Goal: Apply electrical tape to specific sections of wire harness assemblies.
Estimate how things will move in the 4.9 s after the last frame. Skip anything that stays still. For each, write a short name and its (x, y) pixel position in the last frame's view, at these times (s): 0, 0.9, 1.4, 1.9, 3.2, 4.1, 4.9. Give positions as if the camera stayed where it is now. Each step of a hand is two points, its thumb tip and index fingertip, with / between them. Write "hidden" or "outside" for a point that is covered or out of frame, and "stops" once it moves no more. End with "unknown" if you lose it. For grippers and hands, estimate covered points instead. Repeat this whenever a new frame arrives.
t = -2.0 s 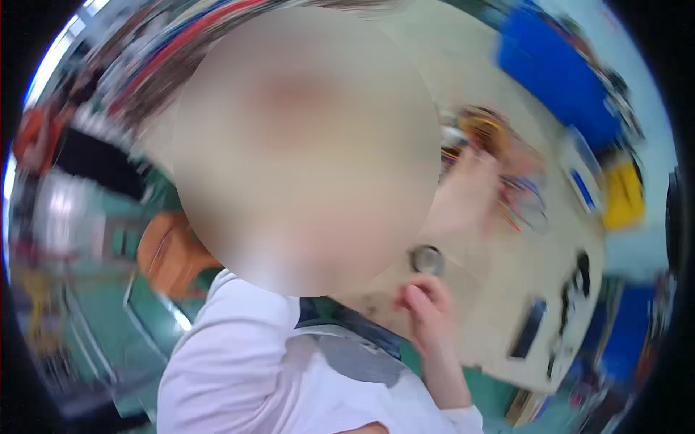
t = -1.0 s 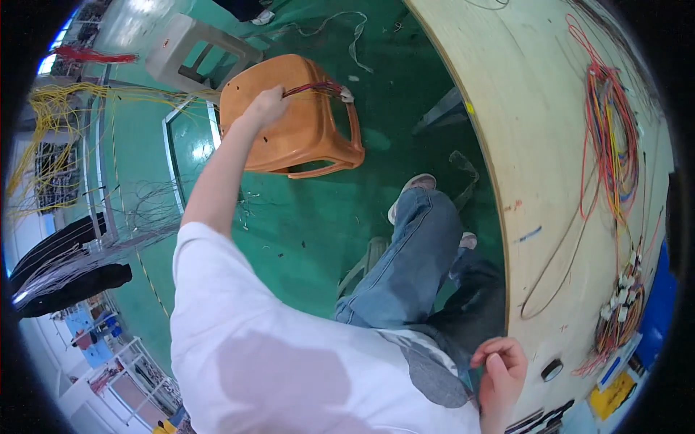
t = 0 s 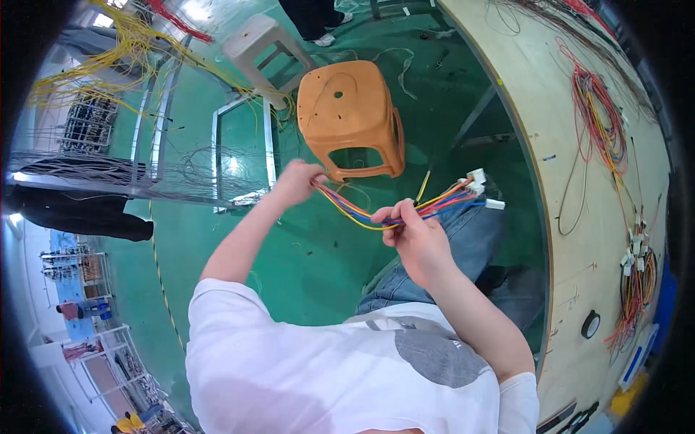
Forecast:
multicolored wire harness with white connectors: (364, 217) (498, 334) (550, 327) (551, 328) (572, 305) (564, 310) (560, 311)
black electrical tape roll: (591, 324) (591, 324) (591, 324) (591, 324) (591, 324) (569, 343) (560, 343)
left hand: (320, 179)/(318, 178) (430, 326)/(454, 282) (532, 338)/(518, 346) (525, 331)/(529, 325) (559, 315)/(569, 313) (558, 311)/(559, 309) (559, 303)/(560, 302)
right hand: (413, 199)/(397, 215) (534, 311)/(511, 329) (586, 356)/(579, 341) (583, 340)/(574, 325) (566, 325)/(579, 316) (559, 344)/(564, 340) (560, 326)/(552, 336)

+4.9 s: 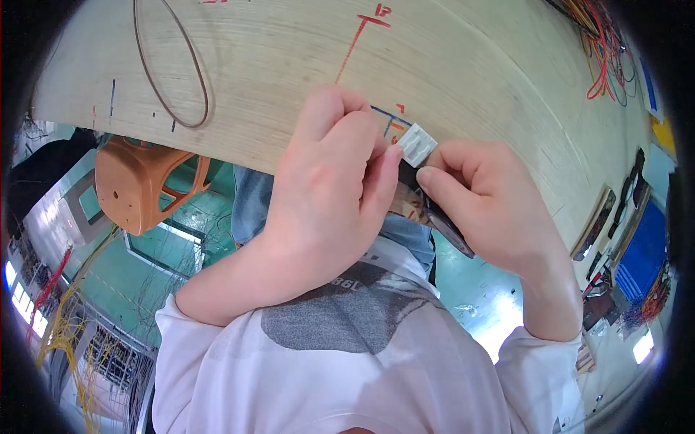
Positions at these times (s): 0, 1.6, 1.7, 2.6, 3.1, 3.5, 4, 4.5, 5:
multicolored wire harness with white connectors: (404, 157) (363, 255) (365, 258) (345, 273) (276, 299) (357, 262) (249, 294) (277, 281) (345, 267)
black electrical tape roll: (447, 226) (420, 253) (420, 271) (340, 191) (302, 271) (303, 379) (363, 374) (404, 342) (363, 216)
left hand: (384, 150)/(372, 157) (391, 197)/(391, 168) (396, 198)/(393, 170) (365, 283)/(366, 114) (389, 422)/(385, 215) (370, 372)/(316, 340) (399, 329)/(347, 337) (405, 326)/(399, 312) (374, 241)/(330, 179)
right hand: (434, 178)/(442, 193) (407, 225)/(408, 222) (406, 228)/(408, 226) (423, 267)/(427, 251) (413, 257)/(409, 237) (397, 246)/(381, 225) (366, 273)/(371, 245) (377, 267)/(388, 256) (408, 287)/(417, 276)

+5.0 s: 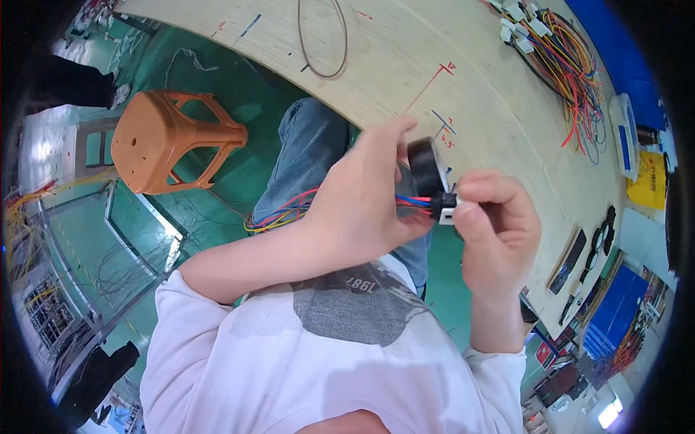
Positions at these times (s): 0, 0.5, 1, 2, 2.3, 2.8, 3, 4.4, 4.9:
multicolored wire harness with white connectors: (407, 203) (321, 248) (402, 214) (288, 208) (294, 206) (298, 204) (295, 207) (292, 209) (272, 213)
black electrical tape roll: (427, 168) (429, 137) (430, 255) (424, 230) (434, 169) (433, 191) (434, 179) (416, 177) (362, 269)
left hand: (422, 200)/(417, 134) (455, 205)/(454, 141) (432, 257)/(420, 206) (434, 215)/(427, 204) (415, 217)/(414, 132) (419, 249)/(434, 171) (424, 239)/(445, 163) (428, 251)/(418, 165) (297, 361)/(412, 232)
right hand: (458, 212)/(470, 193) (467, 200)/(467, 187) (462, 205)/(472, 187) (467, 205)/(470, 192) (443, 212)/(452, 199) (472, 215)/(479, 197) (472, 211)/(477, 194) (483, 201)/(500, 199) (525, 203)/(527, 198)

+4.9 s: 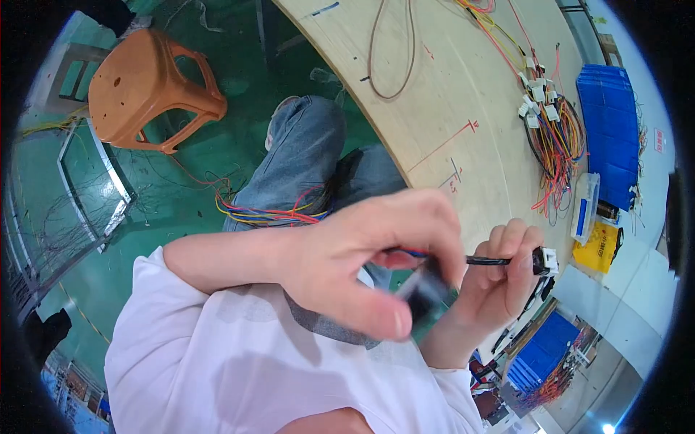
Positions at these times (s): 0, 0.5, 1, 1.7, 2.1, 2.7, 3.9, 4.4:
multicolored wire harness with white connectors: (309, 217) (403, 233) (401, 230) (383, 222) (420, 230) (427, 227) (450, 242) (402, 203)
black electrical tape roll: (424, 293) (445, 207) (442, 203) (419, 218) (385, 171) (402, 168) (454, 269) (429, 239)
left hand: (362, 376)/(453, 267) (441, 257)/(435, 194) (427, 282)/(443, 207) (415, 256)/(418, 195) (407, 220)/(404, 167) (396, 237)/(404, 176) (396, 295)/(406, 246) (388, 219)/(392, 215)
right hand: (526, 259)/(522, 254) (453, 245)/(474, 241) (492, 253)/(497, 251) (480, 252)/(493, 255) (492, 252)/(497, 252) (513, 255)/(516, 256) (531, 232)/(526, 232) (389, 238)/(409, 204)

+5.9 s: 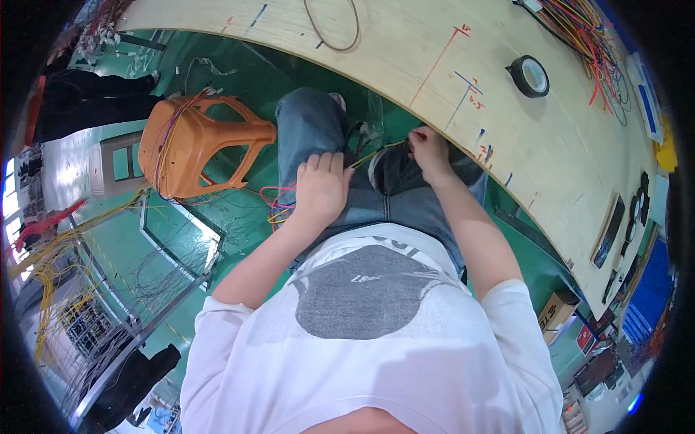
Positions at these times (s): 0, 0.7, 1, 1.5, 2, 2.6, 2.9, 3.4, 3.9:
multicolored wire harness with white connectors: (299, 197) (267, 203) (183, 208) (87, 240) (29, 247) (61, 201) (140, 168) (149, 177) (111, 216)
left hand: (350, 171)/(342, 161) (303, 207)/(299, 208) (201, 217)/(221, 238) unknown
right hand: (405, 136)/(405, 136) (247, 171)/(235, 143) (83, 69)/(95, 66) (165, 225)/(191, 234) unknown

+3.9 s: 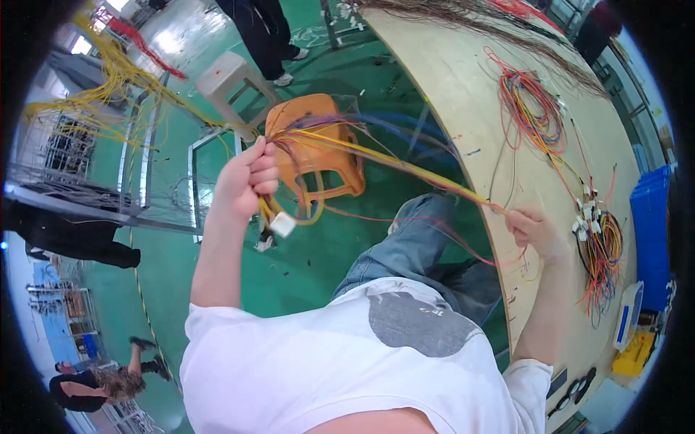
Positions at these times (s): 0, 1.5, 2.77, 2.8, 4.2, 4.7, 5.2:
multicolored wire harness with white connectors: (315, 146) (377, 204) (308, 145) (313, 145) (397, 229) (414, 186) (408, 174)
left hand: (260, 138)/(266, 150) (361, 209)/(350, 227) (301, 131)/(317, 149) (324, 133)/(339, 152) (391, 268)/(397, 245) (398, 171)/(396, 182) (395, 184)/(395, 176)
right hand: (512, 215)/(512, 230) (449, 211)/(433, 189) (429, 211)/(431, 215) (397, 213)/(402, 214) (408, 225)/(418, 229) (404, 209)/(406, 193) (408, 253)/(409, 244)

